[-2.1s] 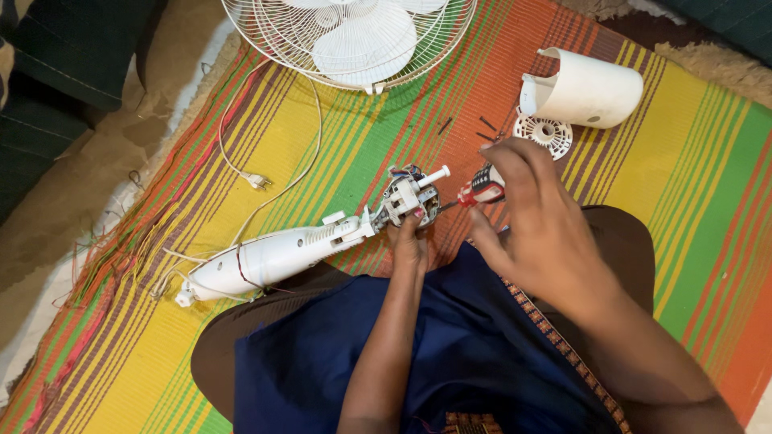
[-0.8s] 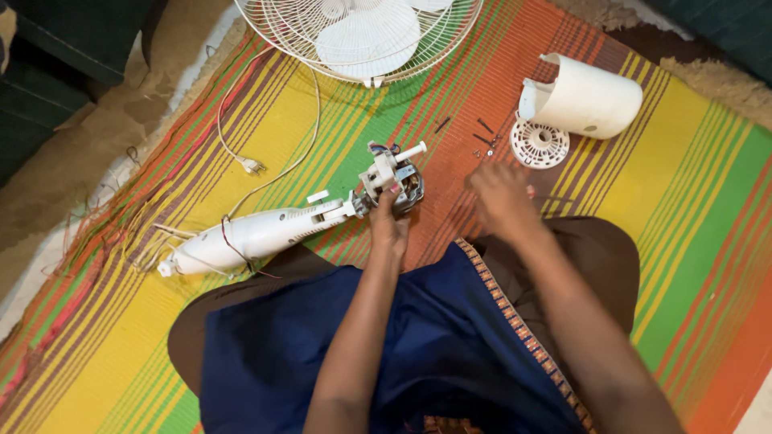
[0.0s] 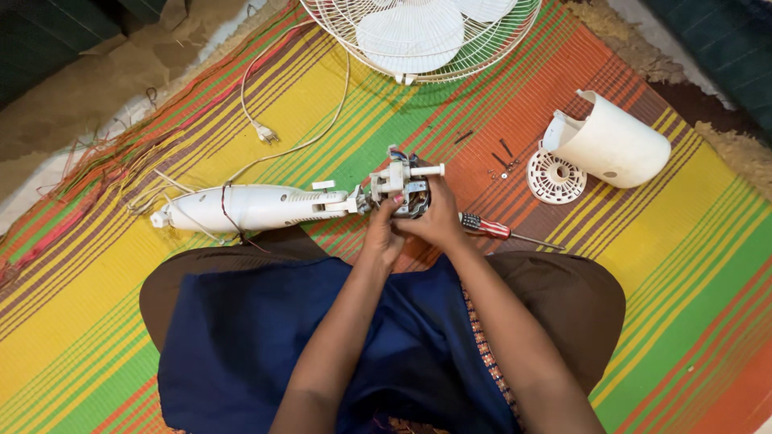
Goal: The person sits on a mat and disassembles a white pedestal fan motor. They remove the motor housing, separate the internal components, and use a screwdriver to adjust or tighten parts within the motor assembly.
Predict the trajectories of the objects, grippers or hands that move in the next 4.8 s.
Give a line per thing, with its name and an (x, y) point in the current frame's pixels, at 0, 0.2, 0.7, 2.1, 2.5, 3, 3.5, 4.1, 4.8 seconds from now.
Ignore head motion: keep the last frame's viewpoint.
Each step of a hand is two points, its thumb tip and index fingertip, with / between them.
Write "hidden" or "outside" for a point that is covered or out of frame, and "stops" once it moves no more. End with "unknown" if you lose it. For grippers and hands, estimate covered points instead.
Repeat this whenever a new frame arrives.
left hand: (402, 199)/(400, 175) (400, 196)/(406, 183) (400, 196)/(404, 185) (386, 222)/(357, 150) (388, 223)/(388, 159) (391, 223)/(386, 159) (388, 224)/(386, 160) (388, 226)/(387, 165) (396, 231)/(392, 171)
right hand: (393, 220)/(416, 163) (391, 217)/(415, 163) (392, 219)/(413, 165) (413, 220)/(426, 166) (410, 221)/(423, 166) stops

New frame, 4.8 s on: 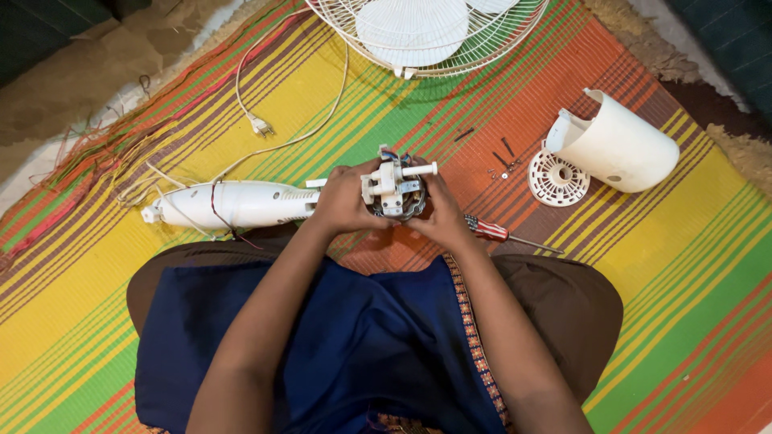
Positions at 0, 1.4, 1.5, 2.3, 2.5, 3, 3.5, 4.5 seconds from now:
white fan column with exposed motor: (289, 203) (287, 198) (286, 197) (282, 191) stops
screwdriver with stars-and-stripes handle: (496, 231) (496, 231) (496, 231) (496, 231) (496, 231) (496, 231) (471, 197) (476, 222)
left hand: (387, 229)/(385, 166) (399, 211)/(397, 186) (402, 212)/(396, 187) (402, 215)/(388, 183) (403, 210)/(386, 183) (412, 215)/(392, 185) (408, 211)/(393, 182) (411, 206)/(399, 180)
right hand: (400, 220)/(416, 161) (399, 218)/(413, 162) (396, 223)/(414, 161) (417, 190)/(417, 165) (416, 191)/(415, 169) (435, 202)/(436, 185) (471, 205)/(471, 183) (481, 244)/(514, 206)

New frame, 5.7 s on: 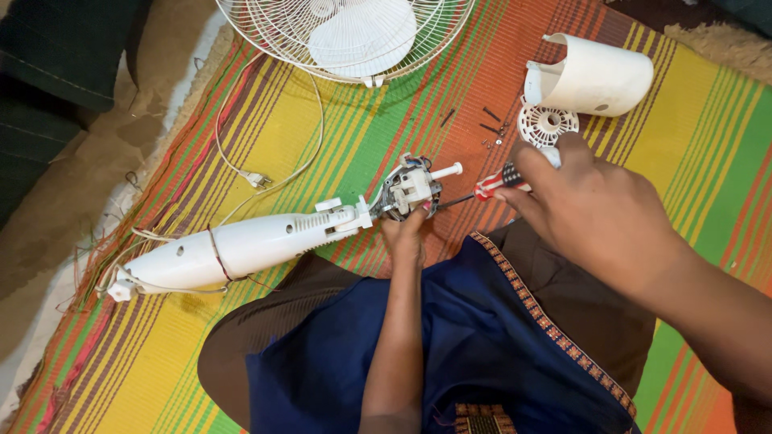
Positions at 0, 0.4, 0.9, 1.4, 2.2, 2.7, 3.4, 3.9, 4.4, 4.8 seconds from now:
screwdriver with stars-and-stripes handle: (492, 184) (485, 193) (484, 193) (499, 183) (487, 197) (502, 195) (497, 206) (499, 195) (499, 199) (508, 197)
right hand: (519, 203)/(538, 171) (525, 211)/(504, 168) (525, 206)/(506, 173) (517, 213)/(531, 151) (507, 220)/(524, 175) (553, 202)/(541, 179) (522, 225)/(548, 179) (556, 204)/(538, 173) (564, 212)/(535, 185) (533, 209)/(550, 168)

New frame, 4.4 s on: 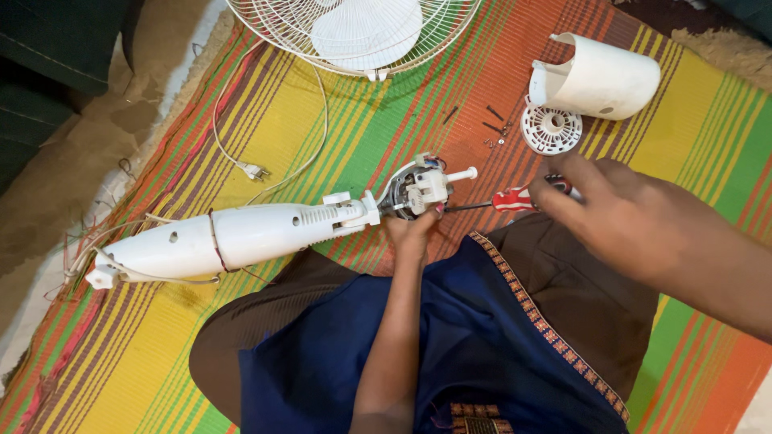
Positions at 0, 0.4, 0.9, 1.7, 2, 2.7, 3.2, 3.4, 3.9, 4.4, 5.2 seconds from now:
screwdriver with stars-and-stripes handle: (511, 199) (519, 198) (509, 208) (520, 202) (514, 206) (516, 204) (513, 209) (521, 206) (524, 206) (520, 212) (517, 210)
right hand: (577, 214)/(550, 186) (543, 210)/(562, 169) (536, 225)/(557, 190) (565, 230)/(552, 177) (547, 216)/(586, 192) (546, 211)/(560, 177) (539, 214)/(582, 191) (549, 234)/(559, 173) (552, 228)/(566, 175) (554, 217)/(568, 189) (566, 230)/(554, 190)

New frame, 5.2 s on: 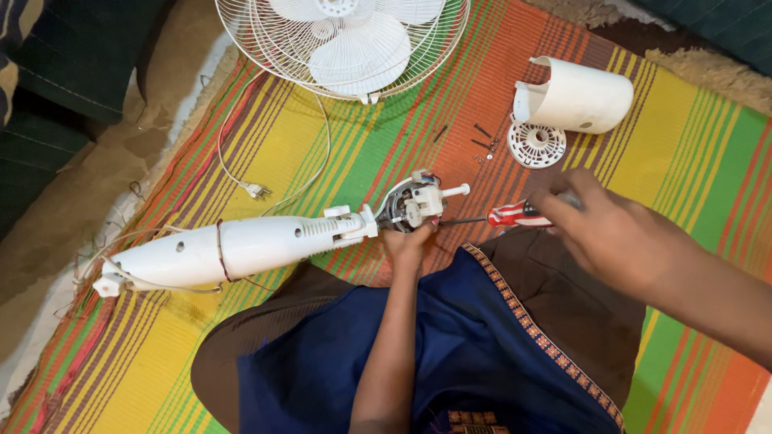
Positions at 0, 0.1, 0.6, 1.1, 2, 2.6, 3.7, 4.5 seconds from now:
right hand: (554, 233)/(541, 196) (536, 237)/(562, 212) (549, 238)/(537, 204) (554, 235)/(539, 205) (525, 213)/(550, 183) (533, 218)/(572, 200) (520, 217)/(552, 189) (529, 230)/(538, 172)

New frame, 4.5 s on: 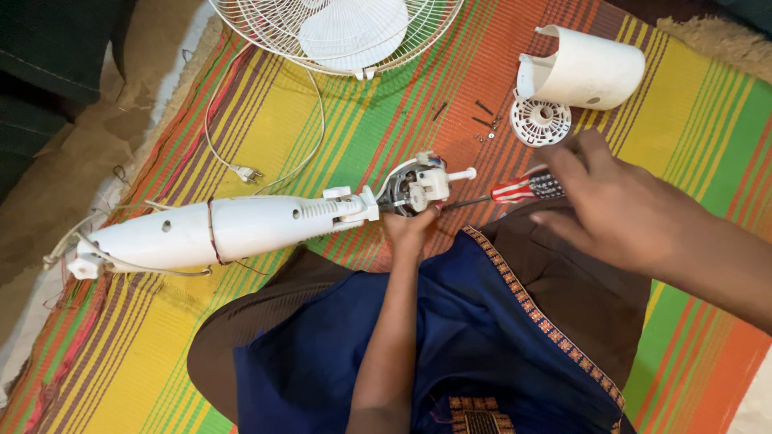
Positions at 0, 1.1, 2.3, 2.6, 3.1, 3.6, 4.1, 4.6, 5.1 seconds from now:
white fan column with exposed motor: (299, 218) (297, 224) (298, 218) (296, 225) (296, 232) stops
screwdriver with stars-and-stripes handle: (511, 190) (474, 164) (506, 189) (502, 203) (471, 180) (483, 165) (487, 167) (490, 163) (458, 179)
left hand: (437, 203)/(419, 182) (429, 200)/(411, 179) (431, 201)/(412, 181) (425, 195)/(406, 178) (418, 195)/(394, 177) stops
right hand: (535, 216)/(546, 156) (458, 157)/(483, 140) (533, 170)/(570, 165) (534, 183)/(574, 190) (460, 189)/(490, 149) (457, 137)/(514, 138) (505, 151)/(539, 130) (481, 154)/(538, 130) (442, 172)/(481, 147)

